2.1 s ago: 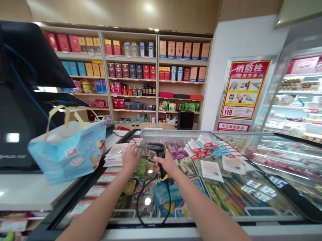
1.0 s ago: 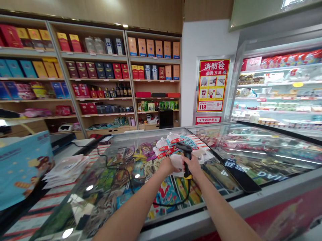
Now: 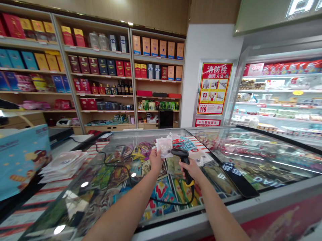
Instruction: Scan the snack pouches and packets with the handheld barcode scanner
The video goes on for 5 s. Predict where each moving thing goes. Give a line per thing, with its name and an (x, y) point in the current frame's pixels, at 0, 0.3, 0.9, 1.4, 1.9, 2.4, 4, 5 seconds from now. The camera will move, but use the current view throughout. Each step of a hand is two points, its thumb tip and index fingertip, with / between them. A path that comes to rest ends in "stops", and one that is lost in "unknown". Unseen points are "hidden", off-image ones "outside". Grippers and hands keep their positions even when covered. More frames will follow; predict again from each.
black and yellow barcode scanner: (184, 161) (183, 162) (182, 162) (154, 161) (81, 169) (81, 170) (205, 157) (197, 163)
flat white snack packet: (164, 147) (163, 147) (164, 147) (136, 148) (69, 153) (65, 161) stops
flat white snack packet: (197, 157) (197, 157) (197, 157) (197, 157) (197, 157) (197, 157) (192, 157) (175, 148)
left hand: (160, 150)/(160, 150) (160, 150)/(160, 150) (160, 150)/(160, 150) (132, 150)/(132, 150) (57, 157)/(61, 158) (53, 162)/(56, 156) (193, 173)/(196, 168) (173, 152)/(172, 149)
right hand: (178, 163)/(182, 163) (177, 164)/(180, 165) (177, 165)/(178, 164) (147, 165)/(153, 167) (65, 176)/(78, 174) (67, 176)/(78, 175) (198, 159)/(200, 161) (191, 163)/(193, 163)

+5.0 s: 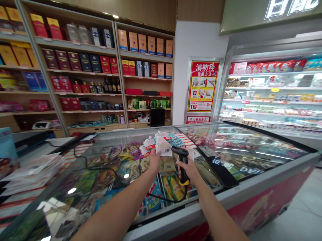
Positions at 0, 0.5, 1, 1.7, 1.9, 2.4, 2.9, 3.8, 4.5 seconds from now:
black and yellow barcode scanner: (183, 160) (181, 162) (181, 162) (108, 165) (73, 172) (42, 183) (103, 164) (197, 158) (194, 160)
flat white snack packet: (164, 146) (163, 146) (161, 146) (93, 150) (58, 154) (36, 166) stops
flat white snack packet: (190, 155) (190, 155) (190, 155) (190, 155) (190, 155) (190, 155) (190, 155) (180, 153) (163, 163)
left hand: (160, 151)/(160, 147) (159, 151)/(159, 148) (158, 151)/(157, 149) (86, 158)/(85, 157) (49, 164)/(47, 163) (15, 175)/(16, 166) (75, 161)/(79, 156) (193, 157)/(194, 154) (162, 170)/(157, 162)
right hand: (176, 160)/(179, 160) (175, 163)/(177, 163) (175, 163)/(177, 162) (96, 171)/(106, 173) (55, 181)/(71, 177) (16, 194)/(40, 187) (90, 169)/(100, 169) (189, 159)/(193, 160) (186, 161)/(190, 161)

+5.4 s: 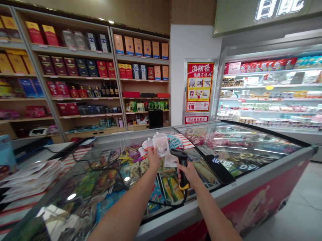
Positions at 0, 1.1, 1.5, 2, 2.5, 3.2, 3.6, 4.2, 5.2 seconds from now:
black and yellow barcode scanner: (182, 163) (166, 161) (115, 168) (41, 188) (56, 186) (170, 154) (181, 153) (174, 159) (145, 159)
flat white snack packet: (161, 145) (147, 149) (62, 155) (20, 177) stops
flat white snack packet: (171, 161) (171, 161) (171, 161) (171, 161) (171, 161) (165, 158) (172, 154) (158, 142) (128, 144)
left hand: (155, 148)/(155, 149) (143, 151)/(142, 150) (66, 157)/(64, 154) (13, 177)/(13, 172) (13, 175)/(18, 169) (165, 162)/(161, 158) (172, 163)/(167, 156) (155, 150)/(156, 148) (126, 150)/(128, 150)
right hand: (175, 164)/(178, 163) (159, 163)/(163, 164) (106, 173)/(115, 175) (13, 204)/(39, 195) (34, 199)/(54, 191) (163, 156)/(168, 158) (174, 155)/(178, 155) (168, 162)/(171, 161) (138, 163)/(144, 167)

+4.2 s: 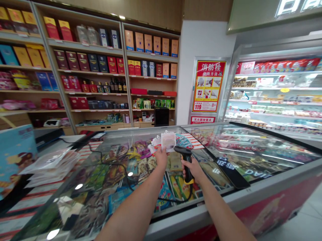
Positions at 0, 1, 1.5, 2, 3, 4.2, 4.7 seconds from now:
black and yellow barcode scanner: (186, 159) (158, 156) (77, 168) (58, 174) (164, 152) hidden (178, 155)
flat white snack packet: (168, 140) (142, 140) (55, 150) (50, 169) (46, 161) stops
left hand: (165, 147)/(166, 146) (137, 146)/(140, 146) (48, 158)/(55, 158) (33, 170)/(28, 166) (151, 157)/(147, 150) (166, 131)/(170, 133) (174, 138)/(176, 138)
right hand: (180, 161)/(182, 160) (151, 159)/(156, 164) (61, 176)/(74, 174) (36, 186)/(52, 184) (156, 156)/(161, 157) unknown

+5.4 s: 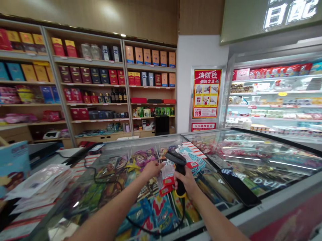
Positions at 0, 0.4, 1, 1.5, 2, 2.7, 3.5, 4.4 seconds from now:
black and yellow barcode scanner: (179, 167) (179, 170) (165, 184) (166, 168) (165, 168) (165, 171) (141, 178) (91, 206)
red and white spouted pouch: (168, 173) (167, 166) (150, 160) (148, 157) (146, 155) (146, 156) (123, 165) (69, 212)
left hand: (165, 162)/(159, 168) (161, 169)/(161, 170) (142, 164)/(142, 160) (145, 162)/(142, 156) (141, 159)/(141, 152) (141, 159)/(142, 152) (117, 172)/(120, 164) (49, 215)/(49, 212)
right hand: (174, 171)/(175, 170) (172, 172)/(176, 172) (162, 183)/(161, 182) (164, 167)/(164, 169) (159, 172)/(163, 172) (159, 174)/(164, 179) (133, 183)/(140, 185) (81, 210)/(89, 207)

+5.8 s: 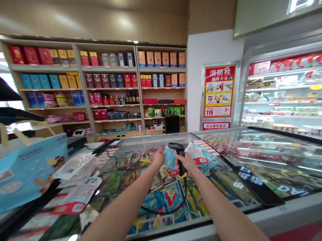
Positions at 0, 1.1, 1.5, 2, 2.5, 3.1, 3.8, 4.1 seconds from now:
black and yellow barcode scanner: (180, 154) (174, 162) (175, 162) (151, 171) (120, 182) (124, 179) (179, 155) (179, 156)
light blue spouted pouch: (170, 158) (156, 151) (156, 151) (155, 153) (97, 184) (76, 200) stops
red and white spouted pouch: (174, 171) (174, 171) (174, 171) hidden hidden hidden (173, 163) hidden
left hand: (166, 153)/(164, 155) (149, 152)/(150, 151) (150, 152)/(150, 151) (148, 154)/(148, 153) (80, 186)/(83, 181) (89, 177)/(93, 172) (173, 163)/(170, 160) unknown
right hand: (173, 155)/(177, 157) (169, 166)/(173, 166) (169, 166)/(173, 166) unknown

